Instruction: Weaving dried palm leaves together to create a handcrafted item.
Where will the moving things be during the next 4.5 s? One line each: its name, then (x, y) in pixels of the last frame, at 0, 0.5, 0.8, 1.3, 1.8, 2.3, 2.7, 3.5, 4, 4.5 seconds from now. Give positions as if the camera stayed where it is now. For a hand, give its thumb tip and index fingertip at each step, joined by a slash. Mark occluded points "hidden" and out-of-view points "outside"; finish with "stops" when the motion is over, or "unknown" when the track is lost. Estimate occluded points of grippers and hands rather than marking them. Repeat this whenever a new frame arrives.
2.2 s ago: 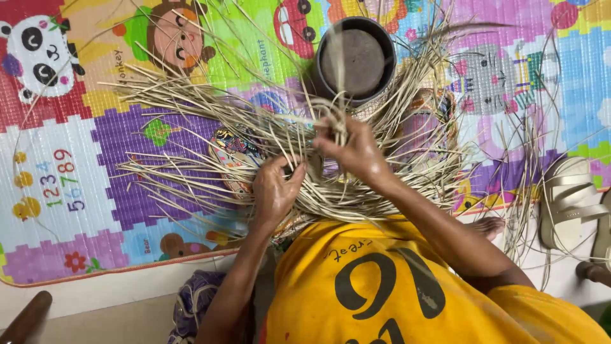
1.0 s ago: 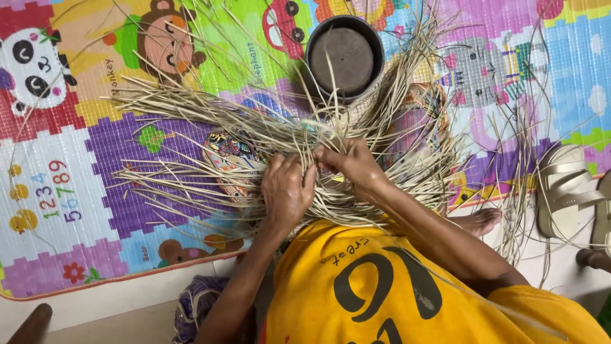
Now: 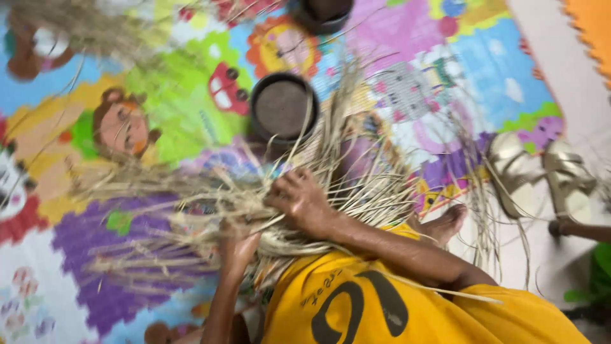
partly woven palm-leaf piece with long loose strands: (260, 204) (261, 202) (262, 199) (251, 215) (245, 218) (237, 221) (235, 223) (245, 222) (251, 223) (258, 221)
left hand: (256, 234)/(251, 227) (246, 215)/(235, 227) (249, 211)/(238, 218) (227, 199)/(218, 206) (132, 260)/(139, 262) (214, 235)/(216, 234) (218, 231)/(214, 230) (229, 234)/(225, 228) (233, 233)/(242, 249) (248, 241)/(256, 232)
right hand: (266, 206)/(270, 202) (270, 198)/(271, 193) (259, 242)/(254, 224) (258, 250)/(264, 229) (252, 247)/(259, 229) (244, 250)/(251, 234) (247, 250)/(247, 220) (259, 233)/(270, 230) (326, 247)/(323, 251) (354, 186)/(346, 174)

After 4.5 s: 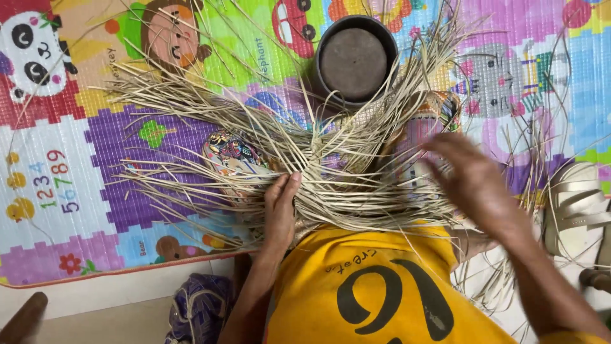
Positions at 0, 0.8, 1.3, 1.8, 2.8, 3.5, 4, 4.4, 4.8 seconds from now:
partly woven palm-leaf piece with long loose strands: (310, 164) (303, 159) (306, 161) (307, 162) (305, 179) (299, 169) (286, 173) (290, 178) (298, 178)
left hand: (297, 180)/(303, 174) (304, 168)/(300, 172) (307, 167)/(309, 171) (284, 173)/(292, 175) (279, 172)/(281, 174) (274, 177)/(278, 178) (280, 189)/(282, 191) (279, 189)/(287, 188) (287, 190)/(291, 193)
right hand: (426, 161)/(422, 146) (314, 165)/(307, 160) (299, 175)/(306, 175) (305, 166)/(301, 158) (313, 242)/(304, 209) (373, 227)/(368, 193) (283, 183)/(282, 176) (296, 205)/(300, 202) (309, 194)/(310, 192)

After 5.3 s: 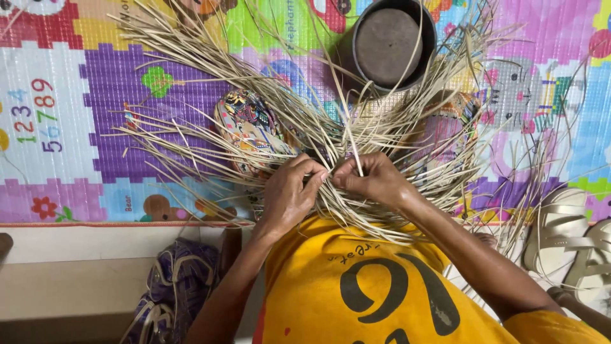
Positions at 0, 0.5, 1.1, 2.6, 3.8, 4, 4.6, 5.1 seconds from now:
partly woven palm-leaf piece with long loose strands: (331, 162) (335, 158) (338, 160) (335, 163) (343, 161) (337, 157) (346, 158) (350, 156)
left hand: (323, 172)/(324, 176) (325, 173)/(324, 179) (322, 176)/(321, 180) (332, 169)/(326, 183) (327, 169)/(323, 177) (326, 165)/(324, 172) (336, 161)/(332, 180) (327, 158)/(321, 170)
right hand: (331, 180)/(332, 179) (330, 177)/(332, 176) (341, 170)/(340, 172) (341, 187)/(358, 206) (372, 136)/(371, 125) (335, 171)/(338, 158) (341, 183)/(342, 184) (361, 135)/(367, 131)

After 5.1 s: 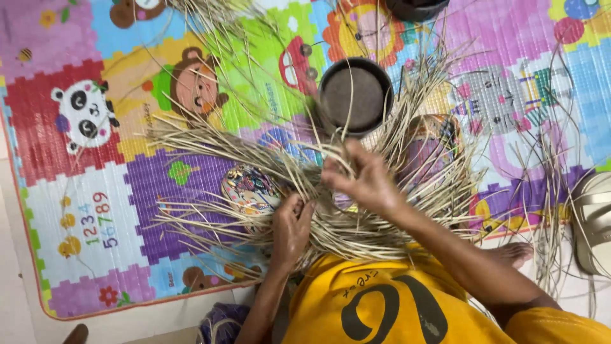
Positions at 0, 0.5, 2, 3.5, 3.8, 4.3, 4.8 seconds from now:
partly woven palm-leaf piece with long loose strands: (325, 196) (297, 182) (302, 184) (318, 197) (318, 197) (320, 195) (322, 194)
left hand: (310, 200)/(307, 212) (292, 186)/(283, 176) (294, 185)/(294, 197) (306, 195)/(297, 212) (320, 198)/(314, 200) (310, 201)/(304, 203) (315, 192)/(307, 187)
right hand: (321, 179)/(328, 173) (305, 207)/(295, 193) (308, 201)/(310, 200) (322, 217)/(324, 220) (323, 180)/(326, 184) (326, 211)/(341, 206) (370, 228)/(387, 186)

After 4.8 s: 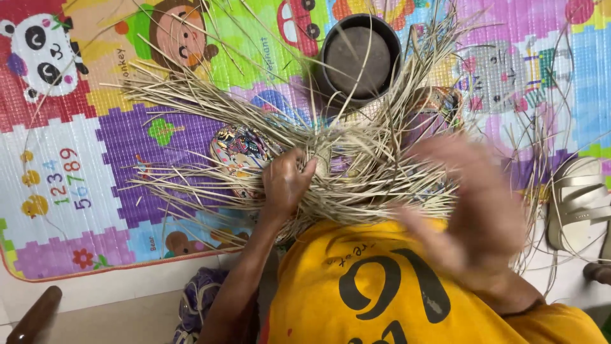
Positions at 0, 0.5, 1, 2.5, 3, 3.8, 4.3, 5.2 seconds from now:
partly woven palm-leaf piece with long loose strands: (320, 162) (314, 176) (303, 169) (304, 162) (294, 160) (325, 127) (298, 129) (301, 151)
left hand: (312, 159)/(304, 154) (236, 111)/(236, 117) (273, 173)/(276, 178) (280, 159)/(251, 136) (280, 142)/(275, 137) (283, 167)/(251, 116) (241, 120)/(252, 104) (283, 159)/(284, 160)
right hand: (386, 193)/(411, 148) (324, 207)/(324, 174) (318, 202)/(320, 176) (436, 179)/(432, 186) (315, 202)/(327, 134) (330, 181)/(330, 167) (324, 163)/(320, 149) (309, 200)/(307, 178)

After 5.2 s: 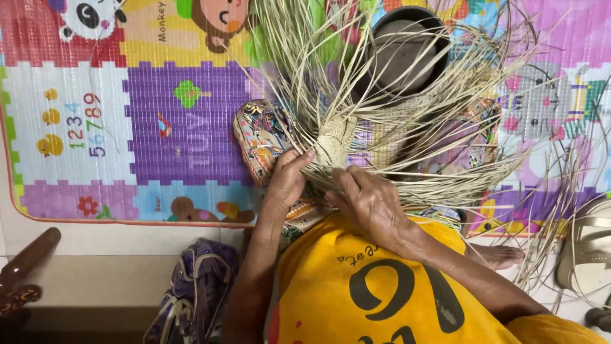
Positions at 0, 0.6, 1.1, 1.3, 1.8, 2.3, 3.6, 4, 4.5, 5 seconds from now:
partly woven palm-leaf piece with long loose strands: (332, 143) (326, 144) (348, 141) (345, 139) (336, 145) (342, 145) (340, 143) (339, 146) stops
left hand: (311, 149)/(311, 151) (322, 151)/(316, 148) (337, 148)/(326, 136) (319, 160)/(313, 170) (312, 159)/(315, 160) (320, 165)/(318, 161) (313, 148)/(308, 148) (311, 156)/(306, 155) (312, 161)/(316, 161) (318, 167)/(324, 170)
right hand: (334, 193)/(336, 171) (329, 148)/(320, 141) (254, 253)/(250, 252) (305, 175)/(304, 170) (354, 179)/(346, 178) (343, 169)/(354, 162) (338, 203)/(323, 174) (354, 224)/(345, 195) (344, 148)/(337, 146) (326, 162)/(327, 155)

